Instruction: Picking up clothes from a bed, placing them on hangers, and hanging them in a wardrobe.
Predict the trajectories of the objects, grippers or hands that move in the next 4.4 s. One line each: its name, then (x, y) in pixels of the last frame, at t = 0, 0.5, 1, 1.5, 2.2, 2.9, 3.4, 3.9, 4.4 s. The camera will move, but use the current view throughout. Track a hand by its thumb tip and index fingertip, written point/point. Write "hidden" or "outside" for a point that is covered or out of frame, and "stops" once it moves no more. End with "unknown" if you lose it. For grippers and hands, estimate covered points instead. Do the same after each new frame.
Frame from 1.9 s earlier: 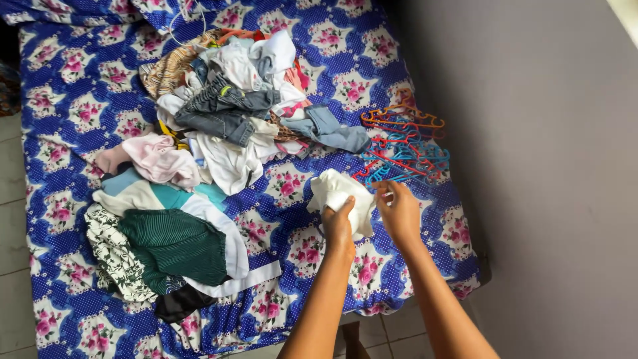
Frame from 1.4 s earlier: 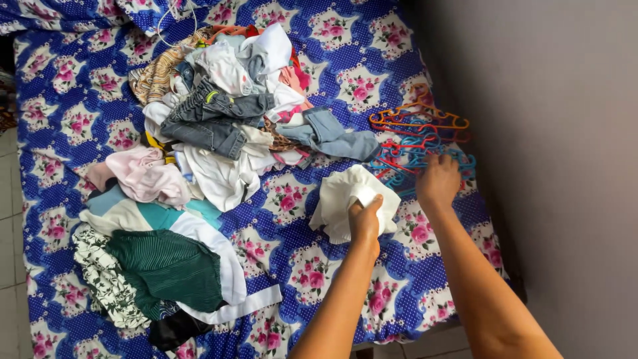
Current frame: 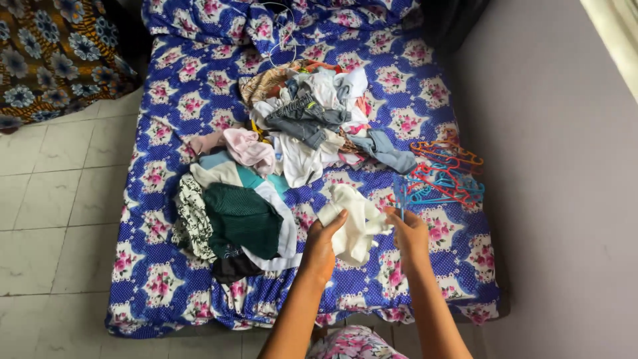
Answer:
small white collared top: (354, 221) (335, 248) (318, 229) (313, 235) (321, 260) (310, 240) (310, 258) (307, 262) (296, 257)
blue plastic hanger: (403, 199) (356, 204) (325, 225) (350, 220) (342, 198) (362, 207) (337, 230) (324, 226) (303, 217)
left hand: (342, 216)/(346, 208) (328, 226)/(330, 217) (308, 232)/(318, 225) (297, 236)/(312, 225) (327, 251)/(328, 231) (296, 233)/(307, 223) (316, 244)/(322, 237) (308, 244)/(308, 233) (290, 243)/(284, 230)
right hand: (391, 214)/(387, 209) (345, 221)/(345, 233) (311, 260)/(316, 253) (326, 239)/(334, 233) (322, 230)/(331, 228) (360, 234)/(355, 226) (337, 248)/(341, 238) (331, 261)/(332, 249) (310, 281)/(323, 250)

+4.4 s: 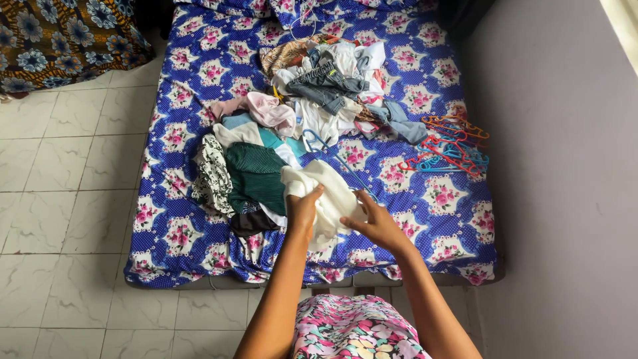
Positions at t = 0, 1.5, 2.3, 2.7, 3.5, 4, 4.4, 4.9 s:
small white collared top: (327, 199) (347, 191) (349, 186) (365, 185) (351, 183) (328, 180) (338, 196) (349, 195)
blue plastic hanger: (337, 162) hidden hidden hidden (322, 128) (298, 134) (308, 147) (322, 156)
left hand: (322, 187)/(315, 178) (344, 204)/(338, 192) (340, 204)/(339, 188) (341, 202)/(335, 185) (323, 168)/(327, 167) (323, 166)/(322, 170) (316, 182)/(320, 183) (314, 189)/(319, 185)
right hand: (342, 217)/(351, 195) (339, 161)/(341, 155) (358, 149)/(364, 157) (404, 136)/(401, 138) (390, 163)/(400, 152) (354, 200)/(348, 173) (361, 194)/(359, 182) (372, 176)/(377, 176)

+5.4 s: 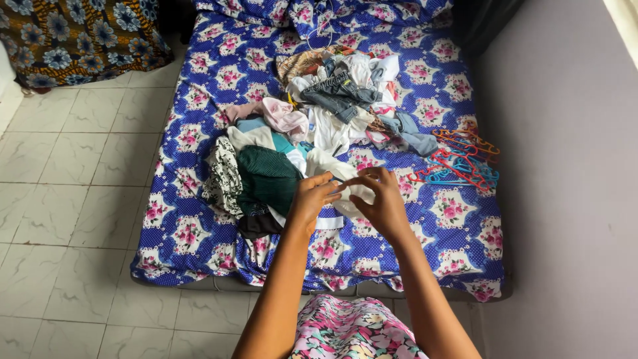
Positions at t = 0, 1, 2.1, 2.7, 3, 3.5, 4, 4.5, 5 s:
small white collared top: (339, 182) (354, 186) (357, 196) (367, 190) (361, 192) (361, 192) (363, 190) (363, 197) (363, 187)
blue plastic hanger: (346, 163) (380, 170) (377, 175) (362, 166) (356, 163) (356, 165) (360, 166) (368, 174) (380, 158)
left hand: (335, 183)/(334, 175) (335, 162)/(339, 158) (334, 174)/(336, 168) (335, 176)/(333, 167) (330, 176)/(329, 165) (330, 176)/(329, 165) (331, 176)/(333, 165) (336, 182)/(338, 167) (313, 179)/(316, 156)
right hand: (350, 199)/(348, 182) (384, 176)/(387, 167) (381, 180)/(384, 172) (415, 157)/(408, 151) (400, 175)/(402, 162) (393, 178)/(388, 152) (392, 166)/(396, 158) (379, 161)/(381, 150) (400, 148)/(394, 139)

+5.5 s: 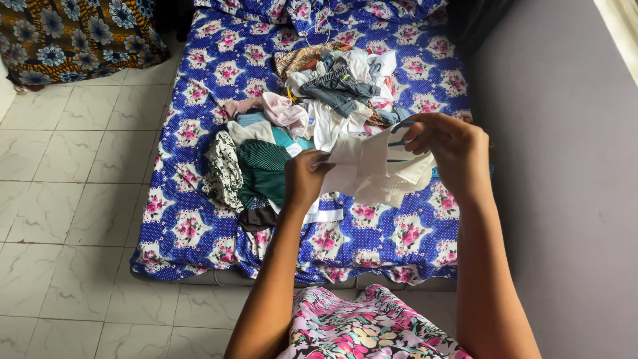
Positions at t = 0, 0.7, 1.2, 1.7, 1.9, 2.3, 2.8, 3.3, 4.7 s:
small white collared top: (374, 170) (370, 163) (372, 161) (360, 155) (356, 153) (338, 155) (336, 159) (355, 170) (291, 230)
blue plastic hanger: (396, 145) (387, 135) (382, 131) (372, 122) (370, 118) (355, 123) (351, 131) (369, 139) (292, 204)
left hand: (333, 164)/(327, 156) (335, 159)/(322, 129) (338, 144)/(337, 136) (326, 137)/(327, 126) (324, 134)/(325, 122) (315, 136)/(317, 126) (312, 144)/(314, 134) (319, 162)/(320, 147) (252, 242)/(248, 233)
right hand: (421, 125)/(412, 117) (408, 113)/(400, 109) (417, 101)/(410, 91) (403, 136)/(403, 119) (401, 133)/(400, 120) (376, 130)/(376, 109) (362, 129)/(359, 116) (383, 133)/(380, 126) (299, 186)/(295, 178)

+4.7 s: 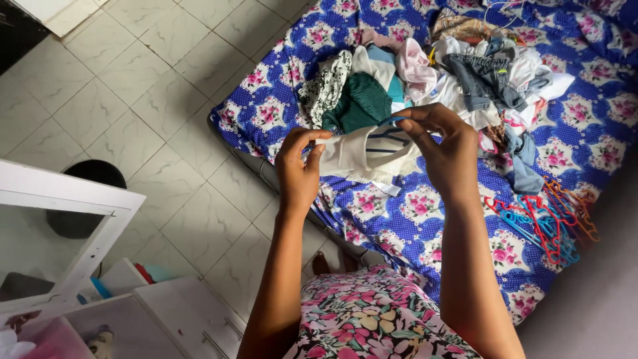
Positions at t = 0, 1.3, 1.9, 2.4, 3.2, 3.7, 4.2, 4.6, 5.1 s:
small white collared top: (365, 158) (266, 151) (219, 201) (197, 254) (153, 310) (108, 335) outside outside outside
blue plastic hanger: (383, 137) (259, 130) (198, 193) (169, 246) (114, 317) (64, 350) outside outside outside
left hand: (324, 145)/(327, 134) (242, 156)/(231, 140) (194, 203)/(178, 196) (163, 243)/(145, 239) (97, 315)/(75, 315) (45, 355)/outside outside outside outside
right hand: (402, 123)/(403, 115) (259, 115)/(252, 107) (202, 188)/(180, 176) (175, 233)/(151, 228) (131, 295)/(96, 288) (78, 331)/(21, 335) outside outside outside

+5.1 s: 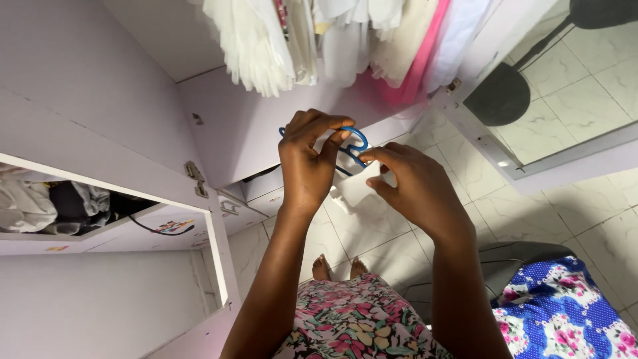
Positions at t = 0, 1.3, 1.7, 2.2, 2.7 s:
small white collared top: (359, 185) (249, 100) (205, 55) (200, 26) outside
blue plastic hanger: (347, 152) (237, 77) (196, 23) outside outside
left hand: (348, 134)/(349, 120) (260, 93)/(222, 65) (248, 76)/(182, 39) (261, 69)/(170, 9) (212, 20)/outside
right hand: (366, 185)/(362, 157) (240, 84)/(252, 86) (200, 43)/(206, 36) outside outside

